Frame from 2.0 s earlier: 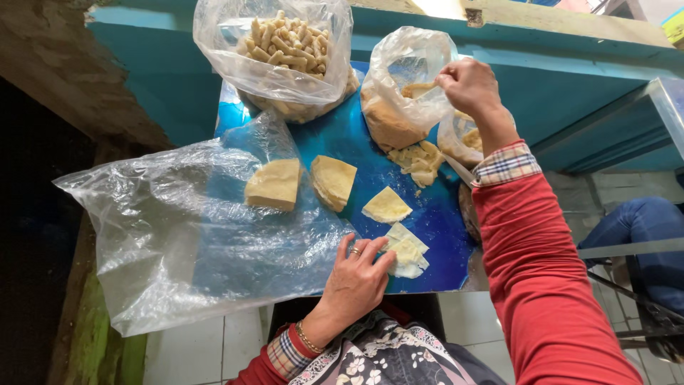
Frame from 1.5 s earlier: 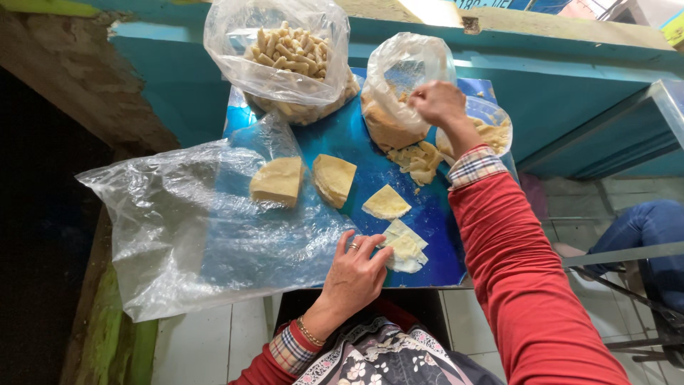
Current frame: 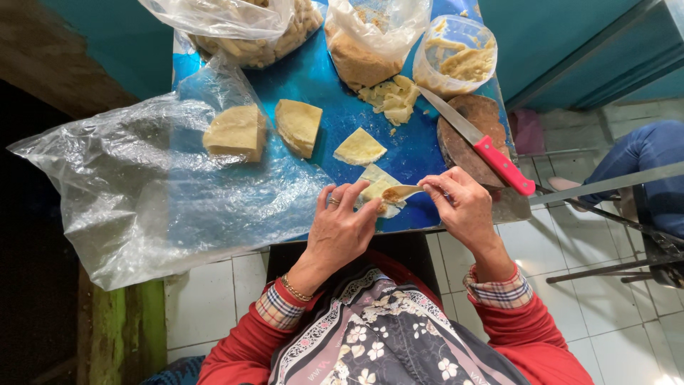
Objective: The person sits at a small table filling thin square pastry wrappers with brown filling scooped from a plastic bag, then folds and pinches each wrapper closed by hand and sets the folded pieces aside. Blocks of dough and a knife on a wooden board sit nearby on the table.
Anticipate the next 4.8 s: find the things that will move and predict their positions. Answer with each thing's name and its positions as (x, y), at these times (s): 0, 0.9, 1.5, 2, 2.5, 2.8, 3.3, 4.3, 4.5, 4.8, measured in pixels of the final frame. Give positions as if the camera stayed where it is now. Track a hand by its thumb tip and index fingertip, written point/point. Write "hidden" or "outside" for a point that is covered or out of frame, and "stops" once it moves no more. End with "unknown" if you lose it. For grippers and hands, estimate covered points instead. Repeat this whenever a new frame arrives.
small plastic spoon: (402, 192) (420, 118) (404, 62) (390, 13) stops
thin pastry wrapper: (381, 192) (375, 189) (375, 189) (374, 190) (372, 183) stops
left hand: (371, 220)/(377, 203) (352, 209)/(350, 197) (356, 200)/(351, 197) (356, 199)/(352, 199) (370, 204)/(370, 198) (369, 208)/(372, 199) (368, 202)/(365, 204) stops
right hand: (426, 185)/(423, 182) (452, 112)/(446, 113) (416, 91)/(421, 92) (398, 200)/(401, 197) (385, 210)/(383, 199) (381, 211)/(383, 193) (394, 208)/(400, 194) (378, 206)/(384, 197) (391, 203)/(396, 195) (381, 205)/(387, 196)

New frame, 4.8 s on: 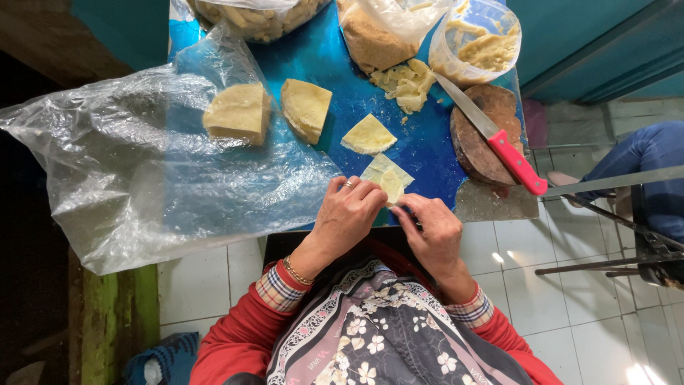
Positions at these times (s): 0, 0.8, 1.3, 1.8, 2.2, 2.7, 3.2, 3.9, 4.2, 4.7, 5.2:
small plastic spoon: (417, 7) (417, 7) (417, 7) (417, 7) (417, 7) (417, 7) (417, 7) (417, 7) (412, 4) outside outside
thin pastry wrapper: (389, 183) (389, 178) (389, 174) (389, 172) (386, 168) (388, 165) (389, 161) (414, 33) outside hidden hidden
left hand: (382, 202)/(380, 202) (381, 184)/(376, 181) (378, 184)/(375, 180) (380, 179)/(376, 180) (380, 183)/(377, 181) (385, 174)/(381, 176) (379, 180)/(372, 177) (379, 180)/(373, 182) (382, 181)/(377, 184) (388, 183)/(381, 184) (391, 183)/(386, 183)
right hand: (396, 208)/(403, 199) (389, 202)/(390, 192) (387, 194)/(390, 188) (388, 189)/(393, 180) (389, 186)/(390, 178) (394, 174)/(397, 169) (393, 171)/(397, 158) (424, 40)/(426, 24) outside (414, 12)/(421, 8) outside

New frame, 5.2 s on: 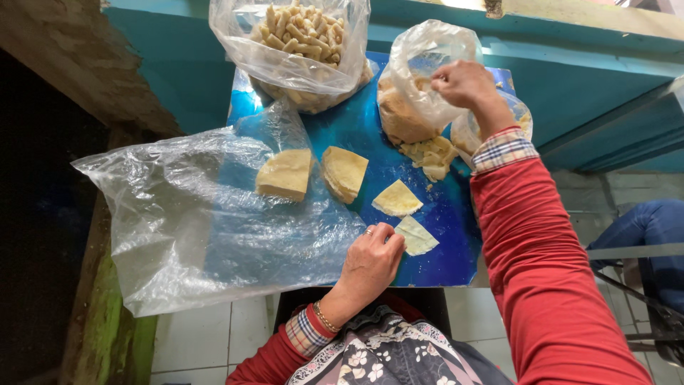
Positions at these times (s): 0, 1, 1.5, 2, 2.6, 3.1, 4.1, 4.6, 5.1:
small plastic spoon: (425, 82) (418, 237) (434, 225) (427, 92) (438, 99) stops
left hand: (402, 247)/(397, 246) (402, 251)/(414, 239) (399, 251)/(406, 239) (393, 243)/(388, 236) (394, 235)/(389, 234) (397, 236)/(393, 236) (404, 250)/(405, 247) (402, 233)/(400, 229) (402, 241)/(399, 242)
right hand: (433, 83)/(430, 83) (435, 239)/(432, 232) (449, 227)/(447, 218) (435, 74)/(434, 77) (428, 242)/(433, 239) (421, 243)/(427, 234) (410, 243)/(414, 240) (411, 247)/(412, 239) (413, 249)/(416, 243)

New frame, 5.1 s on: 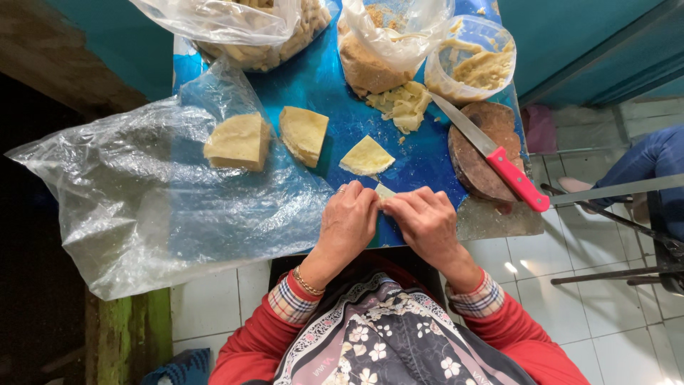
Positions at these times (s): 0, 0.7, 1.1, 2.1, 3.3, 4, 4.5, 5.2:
small plastic spoon: (404, 35) (404, 35) (404, 35) (404, 35) (404, 35) (404, 35) (404, 35) (393, 14)
thin pastry wrapper: (384, 195) (380, 186) (373, 182) hidden hidden hidden hidden hidden
thin pastry wrapper: (367, 156) (367, 156) (367, 156) (367, 151) (386, 188) (384, 189) (380, 191) (389, 187)
left hand: (375, 202)/(372, 203) (376, 198)/(378, 191) (362, 185)/(367, 172) (354, 181)/(357, 167) (372, 211)/(378, 198) (366, 208)/(369, 197) (372, 212)/(374, 195) (380, 215)/(379, 202)
right hand: (387, 209)/(389, 202) (388, 193)/(385, 184) (381, 202)/(382, 177) (377, 156)/(377, 149) (408, 194)/(396, 180) (478, 86)/(467, 76) (401, 189)/(377, 171) (403, 15)/(407, 11)

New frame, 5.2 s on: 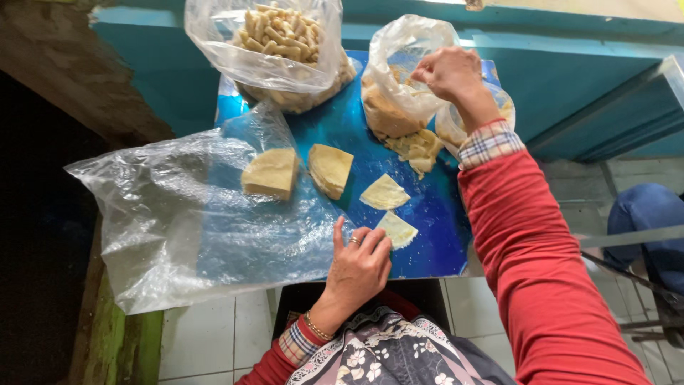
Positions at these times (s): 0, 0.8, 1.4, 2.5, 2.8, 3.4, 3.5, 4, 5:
small plastic spoon: (406, 77) (401, 79) (425, 94) (410, 223) (431, 159) (424, 87) stops
left hand: (388, 256)/(387, 243) (396, 264)/(398, 246) (384, 248)/(387, 235) (384, 251)/(393, 232) (373, 244)/(373, 231) (379, 241)/(371, 236) (379, 238)/(372, 235) (382, 240)/(379, 231) (385, 249)/(387, 248)
right hand: (415, 79)/(418, 75) (415, 88)/(401, 88) (446, 99)/(438, 92) (424, 221)/(417, 215) (455, 156)/(447, 150) (426, 156)/(426, 156) (420, 224)/(423, 222) (406, 233)/(411, 222) (395, 254)/(401, 251)

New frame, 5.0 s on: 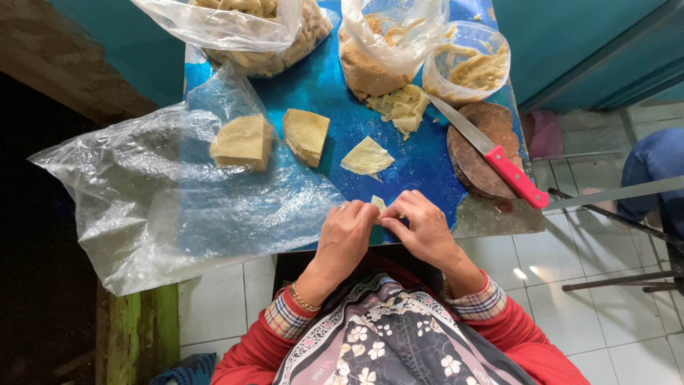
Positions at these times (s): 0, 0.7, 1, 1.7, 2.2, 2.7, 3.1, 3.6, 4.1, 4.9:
thin pastry wrapper: (378, 209) (376, 209) (379, 206) (375, 204) (368, 193) hidden hidden hidden hidden hidden
thin pastry wrapper: (367, 157) (367, 157) (367, 157) (367, 157) (367, 157) (367, 157) (364, 160) (374, 150) (366, 175) (374, 185)
left hand: (371, 216)/(373, 215) (374, 223)/(373, 220) (373, 213)/(371, 213) (378, 214)/(373, 204) (355, 198)/(358, 184) (355, 199)/(362, 185) (357, 206)/(365, 186) (353, 195)/(357, 173) (343, 194)/(352, 172) (353, 205)/(363, 191)
right hand: (383, 220)/(389, 217) (381, 216)/(382, 210) (384, 216)/(387, 210) (382, 210)/(389, 206) (374, 211)/(374, 184) unknown

